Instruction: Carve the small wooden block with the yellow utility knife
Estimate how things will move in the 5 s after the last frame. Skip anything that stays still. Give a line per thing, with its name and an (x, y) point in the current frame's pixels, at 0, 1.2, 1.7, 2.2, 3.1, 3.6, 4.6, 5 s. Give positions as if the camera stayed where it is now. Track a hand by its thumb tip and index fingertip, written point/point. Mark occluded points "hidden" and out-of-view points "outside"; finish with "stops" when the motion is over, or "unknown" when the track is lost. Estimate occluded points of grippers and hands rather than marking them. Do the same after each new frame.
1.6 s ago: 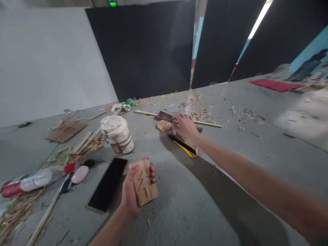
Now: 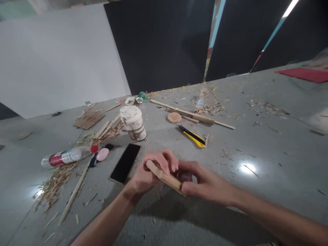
small wooden block: (165, 178) (150, 143) (163, 166) (164, 160) (165, 158) (164, 159) stops
yellow utility knife: (193, 137) (193, 137) (189, 132) (191, 133) (179, 153) (178, 154) (179, 154) (179, 150)
dark red-brown sandpaper: (185, 178) (175, 176) (176, 143) stops
left hand: (170, 180)/(163, 179) (151, 136)/(149, 129) (173, 161)/(166, 148) (174, 160)/(170, 152) (185, 166)/(171, 155) (180, 160)/(169, 154) (180, 160)/(166, 154) (175, 159)/(166, 152)
right hand: (176, 190)/(169, 182) (167, 176)/(174, 165) (189, 135)/(189, 135) (194, 137)/(194, 135) (182, 164)/(184, 158) (181, 163)/(184, 158) (181, 163)/(185, 160) (183, 159)/(186, 157)

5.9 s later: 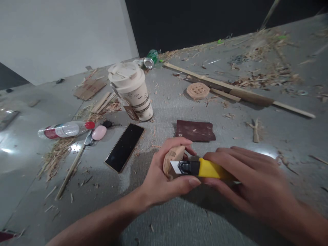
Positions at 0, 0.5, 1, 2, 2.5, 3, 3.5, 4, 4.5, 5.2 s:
yellow utility knife: (206, 168) (203, 170) (204, 172) (204, 174) (205, 167) (204, 175) (202, 175) (204, 174) (204, 169) (208, 168)
left hand: (203, 185)/(191, 145) (204, 188)/(193, 146) (211, 192)/(195, 150) (208, 192)/(194, 147) (207, 173)/(185, 145) (207, 187)/(189, 145) (205, 194)/(191, 144) (207, 193)/(189, 143) (207, 181)/(185, 140) (206, 181)/(187, 141)
right hand: (204, 176)/(206, 166) (203, 178)/(207, 170) (199, 179)/(206, 169) (203, 181)/(205, 171) (200, 174)/(208, 167) (202, 181)/(204, 171) (203, 182)/(204, 171) (202, 180)/(204, 169) (201, 175)/(207, 167) (204, 173)/(210, 166)

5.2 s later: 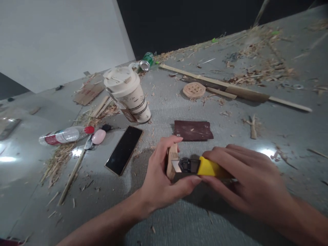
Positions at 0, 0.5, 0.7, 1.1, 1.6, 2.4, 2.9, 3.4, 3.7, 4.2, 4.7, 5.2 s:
small wooden block: (172, 161) (172, 160) (172, 157) (171, 157) (170, 155) (170, 156) (168, 157) (175, 169) (172, 161) stops
yellow utility knife: (204, 167) (202, 174) (202, 168) (203, 168) (202, 165) (203, 168) (203, 166) (205, 166) (203, 172) (205, 164) (204, 173) (204, 171)
left hand: (203, 179)/(184, 141) (206, 185)/(184, 141) (204, 175)/(182, 141) (205, 174)/(180, 142) (202, 166)/(177, 140) (205, 174)/(180, 141) (201, 174)/(179, 142) (199, 172)/(186, 149) (203, 187)/(185, 145) (198, 169)/(183, 146) (205, 192)/(185, 145) (203, 178)/(185, 148)
right hand: (201, 172)/(207, 165) (201, 179)/(202, 169) (200, 173)/(205, 168) (200, 173)/(206, 170) (198, 171)/(208, 169) (198, 174)/(204, 168) (200, 173)/(210, 172) (201, 173)/(209, 170) (200, 177)/(204, 168) (201, 172)/(212, 172) (202, 179)/(203, 168) (201, 174)/(205, 169)

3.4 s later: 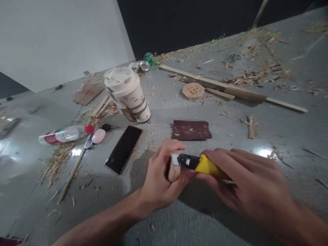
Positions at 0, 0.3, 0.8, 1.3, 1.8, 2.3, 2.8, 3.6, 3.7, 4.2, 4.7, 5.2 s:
small wooden block: (174, 167) (171, 160) (171, 160) (172, 161) (171, 160) (167, 157) (174, 162) (169, 158) (169, 159) (174, 173) (174, 168) (174, 166)
yellow utility knife: (203, 165) (201, 170) (203, 163) (202, 171) (202, 169) (202, 165) (201, 171) (204, 160) (205, 161) (206, 164) (199, 175) (201, 173)
left hand: (198, 170)/(185, 148) (202, 185)/(184, 144) (197, 167)/(182, 145) (203, 189)/(184, 144) (201, 176)/(184, 147) (196, 175)/(180, 142) (198, 187)/(195, 149) (192, 170)/(190, 144) (189, 170)/(188, 142) (182, 172)/(188, 149) (204, 198)/(196, 157) (206, 192)/(197, 155)
right hand: (199, 171)/(208, 168) (199, 175)/(202, 167) (200, 170)/(210, 170) (200, 177)/(202, 167) (199, 172)/(204, 167) (199, 170)/(204, 164) (199, 175)/(201, 167) (198, 167)/(206, 164) (198, 169)/(203, 161) (194, 172)/(199, 165) (194, 185)/(199, 173) (196, 179)/(204, 175)

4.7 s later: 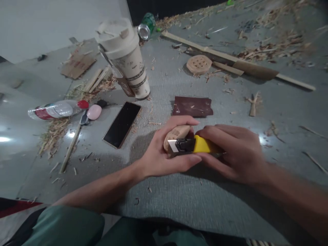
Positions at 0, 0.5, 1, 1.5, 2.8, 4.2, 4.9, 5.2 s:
small wooden block: (174, 137) (175, 135) (173, 134) (173, 131) (172, 132) (171, 128) (175, 132) (179, 136)
yellow utility knife: (199, 145) (200, 143) (206, 137) (203, 138) (198, 142) (203, 134) (204, 140) (201, 149)
left hand: (203, 162)/(198, 127) (205, 157)/(200, 124) (207, 148)/(193, 122) (205, 143)/(189, 121) (194, 158)/(188, 113) (198, 136)/(179, 119) (200, 144)/(184, 122) (201, 152)/(188, 128)
right hand: (194, 153)/(199, 144) (195, 149)/(203, 146) (196, 145)/(205, 141) (195, 142)/(206, 141) (191, 148)/(193, 141) (196, 136)/(203, 136) (193, 142)/(198, 140) (191, 149)/(199, 151)

